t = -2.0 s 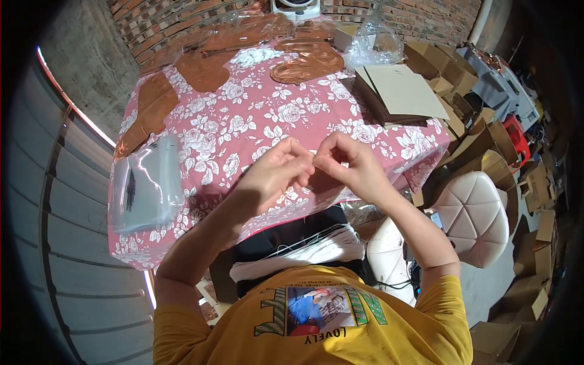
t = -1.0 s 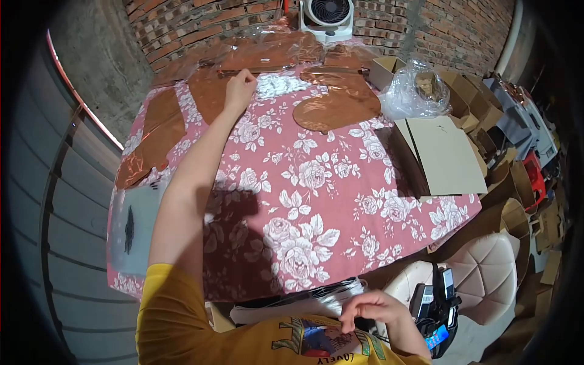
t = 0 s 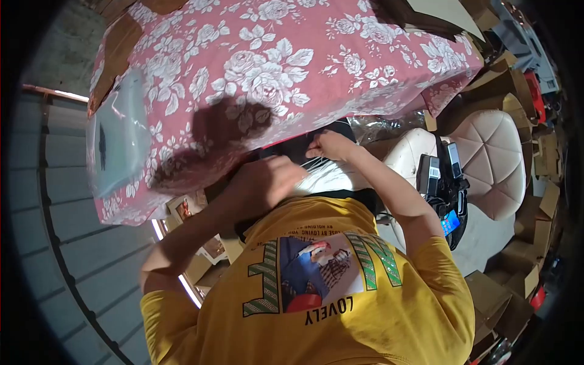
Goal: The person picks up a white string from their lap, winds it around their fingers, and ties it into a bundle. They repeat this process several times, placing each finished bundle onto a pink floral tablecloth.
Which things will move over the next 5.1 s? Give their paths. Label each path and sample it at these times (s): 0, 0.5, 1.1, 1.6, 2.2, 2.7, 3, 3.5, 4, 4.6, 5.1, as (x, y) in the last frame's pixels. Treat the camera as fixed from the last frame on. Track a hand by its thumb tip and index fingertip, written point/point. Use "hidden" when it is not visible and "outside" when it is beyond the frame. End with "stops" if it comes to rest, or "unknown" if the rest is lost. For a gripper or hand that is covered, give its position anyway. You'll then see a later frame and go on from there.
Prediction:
white string: (312, 162) (298, 169) (302, 113) (328, 122) (326, 108) (303, 81) (294, 66) (273, 43) (247, 17) (192, 132) (126, 131)
left hand: (290, 180)/(295, 173) (284, 170)/(279, 168) (269, 97)/(281, 111) (322, 108)/(327, 137) (317, 123)/(314, 128) (287, 32)/(296, 19) (260, 53)/(288, 36) (246, 56)/(266, 35) (215, 68)/(240, 45) (107, 102)/(210, 81) (114, 143)/(172, 94)
right hand: (310, 155)/(313, 150) (309, 162)/(309, 158) (325, 115)/(322, 135) (349, 120)/(351, 124) (348, 120)/(347, 120) (321, 120)/(321, 125) (361, 82)/(348, 89) (371, 95)/(354, 98) (305, 133)/(305, 119) (293, 108)/(303, 103) (269, 166)/(282, 138)

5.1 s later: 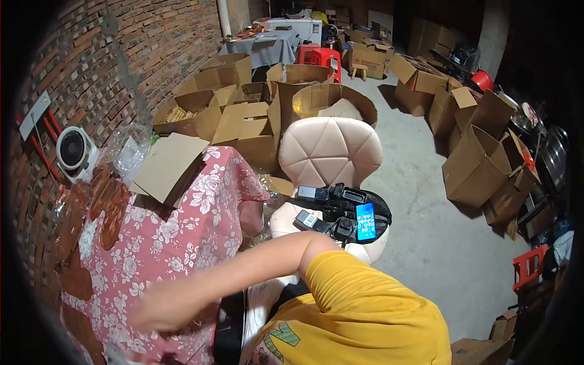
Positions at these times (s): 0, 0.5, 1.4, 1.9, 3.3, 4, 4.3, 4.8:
white string: (127, 360) (130, 357) (145, 308) (156, 318) (171, 319) (167, 309) (167, 308) (153, 315)
left hand: outside/(131, 343) outside/(144, 352) (152, 320)/(154, 307) (144, 317)/(157, 308) (168, 319)/(176, 316) (158, 307)/(172, 312) (161, 308)/(165, 313) (139, 305)/(159, 303)
right hand: (158, 344)/(158, 335) (158, 349)/(159, 342) (137, 290)/(144, 293) (153, 312)/(144, 309) (168, 316)/(164, 313) (168, 309)/(167, 305) (169, 310)/(170, 309) (159, 310)/(152, 308)

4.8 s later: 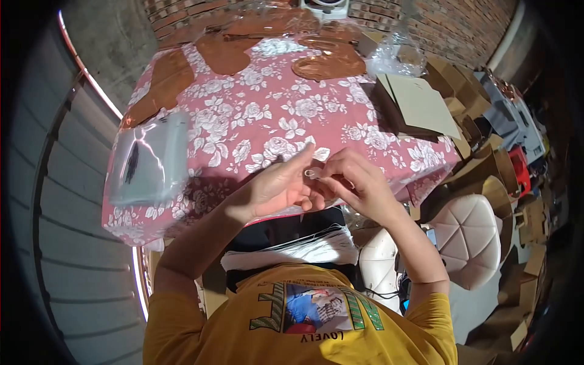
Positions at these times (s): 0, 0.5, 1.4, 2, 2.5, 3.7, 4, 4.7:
white string: (312, 173) (328, 184) (293, 72) hidden hidden hidden hidden hidden
white string: hidden hidden hidden hidden (301, 236) (296, 229) (298, 226) (317, 199)
left hand: (311, 151)/(328, 174) (313, 190)/(314, 185) (286, 79)/(281, 76) (256, 49)/(253, 49) (291, 205)/(300, 194) (287, 227)/(286, 228) (291, 223)/(289, 222) (307, 200)/(312, 186)
right hand: (328, 181)/(328, 173) (326, 175)/(328, 173) (344, 177)/(323, 182) (360, 209)/(349, 210) (320, 223)/(319, 220) (306, 229)/(305, 225) (304, 231)/(302, 226) (327, 208)/(324, 214)

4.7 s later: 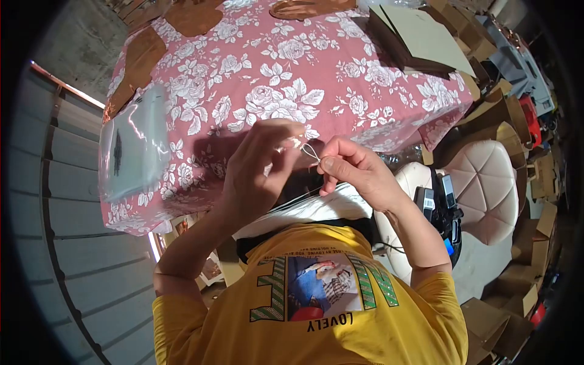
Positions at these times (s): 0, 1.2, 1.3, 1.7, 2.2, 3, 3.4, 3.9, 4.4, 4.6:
white string: (310, 153) (255, 63) (272, 72) (214, 24) (218, 28) (218, 76) (232, 101) (235, 73) (267, 85) (275, 91)
left hand: (299, 156)/(301, 137) (248, 74)/(270, 65) (246, 74)/(268, 64) (200, 56)/(231, 32) (173, 43)/(224, 40) (154, 61)/(234, 58) (170, 76)/(238, 81) (208, 80)/(248, 77) (260, 104)/(269, 84) (270, 110)/(275, 94)
right hand: (325, 163)/(322, 170) (281, 124)/(286, 124) (286, 69)/(289, 76) (247, 62)/(250, 63) (250, 52)/(248, 46) (255, 65)/(257, 61) (248, 72)/(251, 69) (247, 85)/(251, 83) (275, 91)/(275, 99) (279, 102)/(285, 118)

